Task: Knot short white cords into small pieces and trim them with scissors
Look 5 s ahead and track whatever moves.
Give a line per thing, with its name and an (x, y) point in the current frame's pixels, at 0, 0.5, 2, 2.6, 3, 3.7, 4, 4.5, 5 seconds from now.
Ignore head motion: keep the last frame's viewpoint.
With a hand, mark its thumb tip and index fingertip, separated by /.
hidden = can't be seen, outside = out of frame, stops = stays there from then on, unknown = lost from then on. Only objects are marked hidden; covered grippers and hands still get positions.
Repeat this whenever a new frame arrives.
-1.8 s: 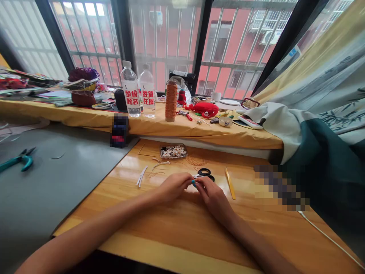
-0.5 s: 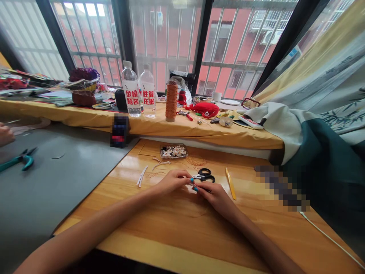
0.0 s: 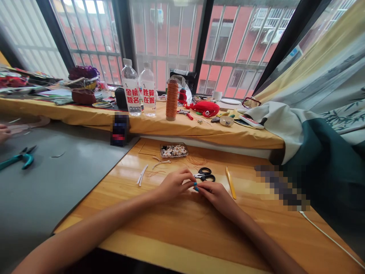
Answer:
left hand: (195, 183)/(197, 185) (192, 180)/(194, 184) (191, 182)/(193, 183) (189, 180)/(191, 184) (191, 187)/(193, 187) (191, 186)/(189, 186) (189, 186)/(189, 186) (185, 180)/(188, 180) (184, 179)/(188, 178)
right hand: (197, 188)/(193, 193) (201, 181)/(197, 185) (202, 190)/(195, 186) (201, 186)/(194, 184) (201, 183)/(196, 183) (195, 190)/(195, 189) (200, 185)/(202, 190) (202, 188)/(192, 180) (199, 188)/(200, 197)

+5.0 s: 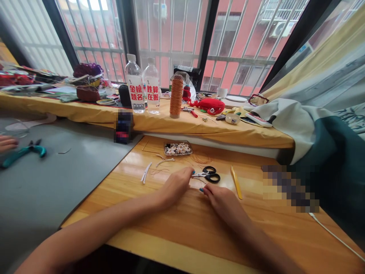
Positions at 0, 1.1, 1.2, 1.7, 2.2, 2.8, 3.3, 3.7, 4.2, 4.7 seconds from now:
short white cord piece tied with thread: (197, 180) (212, 200) (211, 199) (207, 190) (201, 190) (207, 188) (209, 196) (209, 194) (198, 184) (198, 186)
left hand: (188, 177)/(192, 177) (199, 189)/(202, 193) (197, 189)/(201, 192) (196, 193)/(198, 195) (195, 190)/(195, 193) (200, 180)/(201, 188) (200, 187)/(202, 184) (199, 188)/(201, 192) (198, 179)/(198, 186) (200, 181)/(199, 186)
right hand: (204, 188)/(205, 197) (198, 189)/(197, 197) (201, 188)/(198, 192) (205, 185)/(206, 191) (206, 190)/(204, 195) (200, 191)/(198, 201) (208, 187)/(200, 185) (229, 166)/(225, 159) (203, 186)/(197, 184) (200, 189)/(193, 187)

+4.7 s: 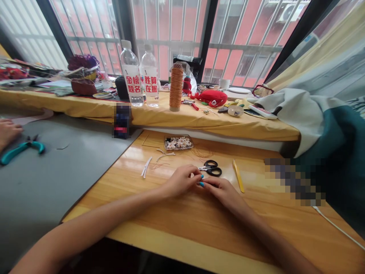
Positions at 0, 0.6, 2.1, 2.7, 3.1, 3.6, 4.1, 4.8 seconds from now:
short white cord piece tied with thread: (200, 180) (199, 179) (205, 179) (206, 180) (205, 176) (205, 178) (207, 179) (202, 174)
left hand: (201, 175)/(200, 180) (197, 171)/(196, 175) (197, 182)/(207, 177) (205, 176)/(208, 179) (205, 178)/(206, 180) (199, 180)/(204, 176) (204, 183)/(207, 181) (198, 169)/(195, 167)
right hand: (202, 183)/(195, 181) (203, 189)/(198, 194) (211, 175)/(204, 176) (209, 176)/(201, 172) (210, 175)/(202, 171) (212, 173)/(206, 177) (210, 173)/(202, 175) (208, 176)/(200, 173)

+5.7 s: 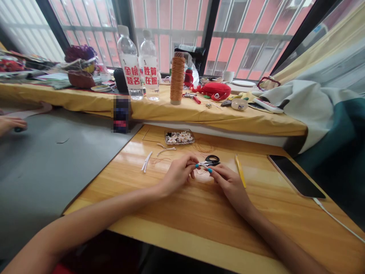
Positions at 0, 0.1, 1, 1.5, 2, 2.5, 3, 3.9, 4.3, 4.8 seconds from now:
short white cord piece tied with thread: (203, 168) (203, 168) (203, 172) (203, 172) (205, 172) (206, 172) (205, 172) (202, 181) (202, 182) (202, 177)
left hand: (196, 166)/(198, 164) (194, 165)/(197, 166) (198, 168)/(200, 170) (202, 168)/(200, 172) (202, 168)/(202, 172) (202, 169)/(202, 172) (205, 168)/(202, 172) (205, 170)/(202, 174) (206, 171)/(202, 175) (200, 166)/(201, 167)
right hand: (210, 170)/(203, 167) (210, 170)/(203, 168) (208, 171)/(201, 172) (209, 171)/(203, 169) (212, 171)/(205, 168) (211, 172)/(204, 170) (211, 171)/(205, 168) (206, 177)/(201, 174) (205, 178)/(199, 175) (213, 169)/(209, 171)

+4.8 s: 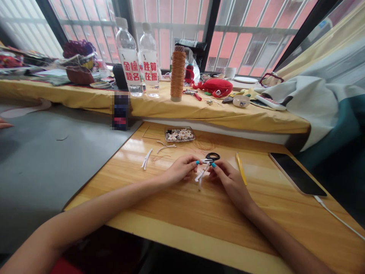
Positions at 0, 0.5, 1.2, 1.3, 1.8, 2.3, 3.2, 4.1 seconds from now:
short white cord piece tied with thread: (202, 174) (206, 169) (208, 173) (208, 173) (209, 174) (209, 173) (207, 180) (205, 179)
left hand: (200, 163)/(201, 164) (195, 163)/(198, 167) (198, 174)/(201, 176) (197, 173)/(200, 177) (198, 174)/(202, 180) (202, 171)/(204, 174) (198, 165)/(205, 167) (202, 178)/(202, 178)
right hand: (213, 166)/(210, 169) (222, 160)/(220, 163) (223, 159)/(226, 161) (223, 158)/(226, 161) (223, 159)/(227, 161) (225, 155)/(221, 154) (211, 180)/(203, 159) (207, 178)/(202, 158)

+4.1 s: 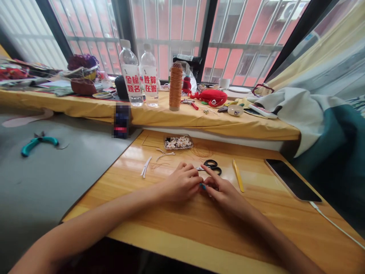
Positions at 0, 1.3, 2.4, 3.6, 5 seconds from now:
short white cord piece tied with thread: (202, 186) (203, 182) (199, 180) (205, 168) (201, 178)
left hand: (200, 185)/(200, 185) (199, 174)/(200, 179) (199, 175)/(196, 181) (195, 166)/(192, 170) (200, 171)/(195, 174)
right hand: (204, 185)/(200, 165) (204, 185)/(198, 167) (207, 180)/(205, 188) (225, 165)/(228, 178) (215, 169)/(220, 185)

